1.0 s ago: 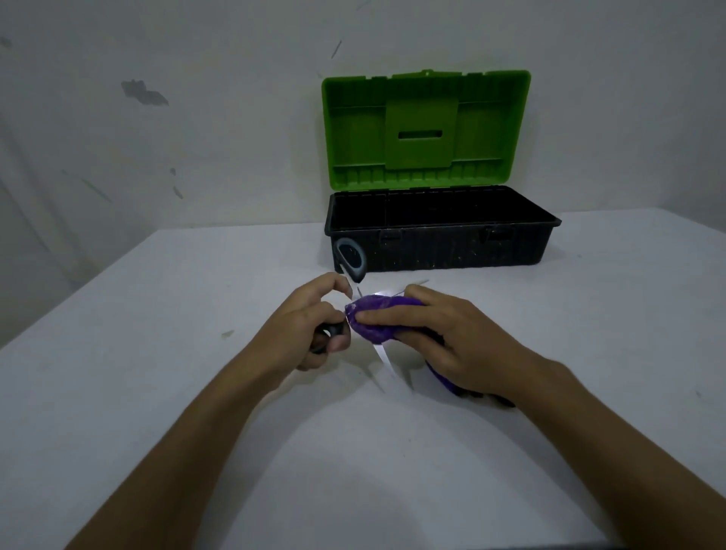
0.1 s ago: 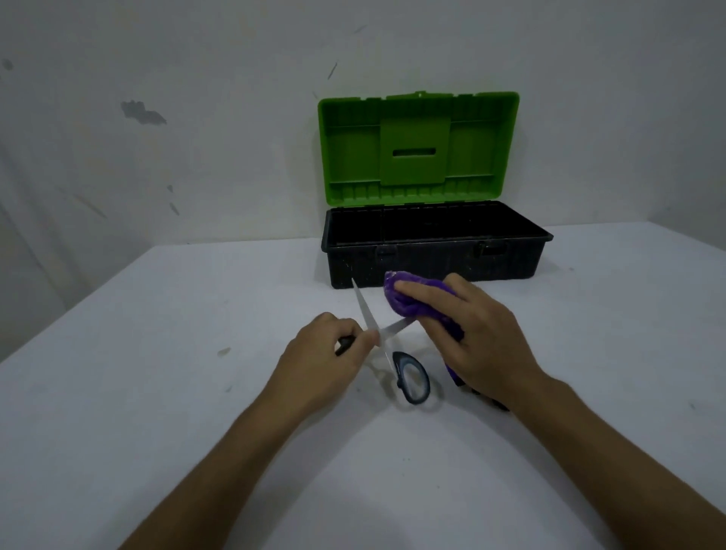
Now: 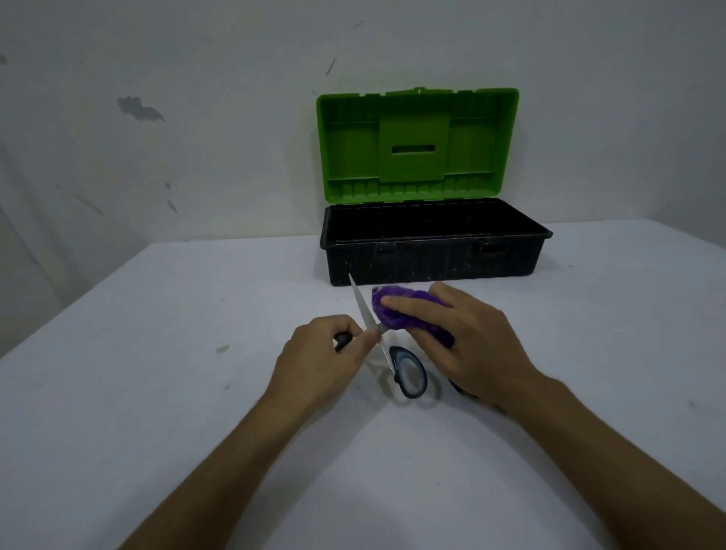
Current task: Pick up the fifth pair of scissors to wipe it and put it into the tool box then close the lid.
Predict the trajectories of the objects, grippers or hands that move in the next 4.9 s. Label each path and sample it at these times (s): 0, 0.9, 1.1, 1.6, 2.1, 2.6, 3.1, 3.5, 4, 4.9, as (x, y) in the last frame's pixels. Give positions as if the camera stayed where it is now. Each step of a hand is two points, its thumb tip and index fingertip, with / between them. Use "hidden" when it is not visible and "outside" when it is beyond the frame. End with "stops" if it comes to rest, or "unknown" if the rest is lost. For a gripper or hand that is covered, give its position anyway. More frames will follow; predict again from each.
scissors with black and blue-grey handles: (378, 333) (370, 326) (370, 317) (348, 306) (368, 323) (377, 333) (379, 336) (349, 288) (366, 237) (436, 238)
purple and black cloth: (413, 310) (414, 295) (466, 270) (416, 302) (429, 295) (416, 292) (408, 301) (470, 299) (346, 344) (346, 344)
left hand: (378, 323)/(368, 348) (375, 318)/(360, 336) (369, 313)/(355, 337) (392, 322)/(376, 325) (389, 331)/(371, 337) (393, 348)/(368, 373) (401, 338)/(378, 362) (356, 279)/(356, 316) (371, 227)/(368, 236) (411, 216)/(404, 225)
right hand: (408, 329)/(393, 289) (416, 320)/(401, 292) (465, 290)/(454, 258) (407, 322)/(401, 278) (418, 312)/(413, 271) (418, 305)/(401, 276) (405, 317)/(395, 282) (444, 257)/(436, 232) (383, 248)/(380, 251) (443, 229)/(443, 230)

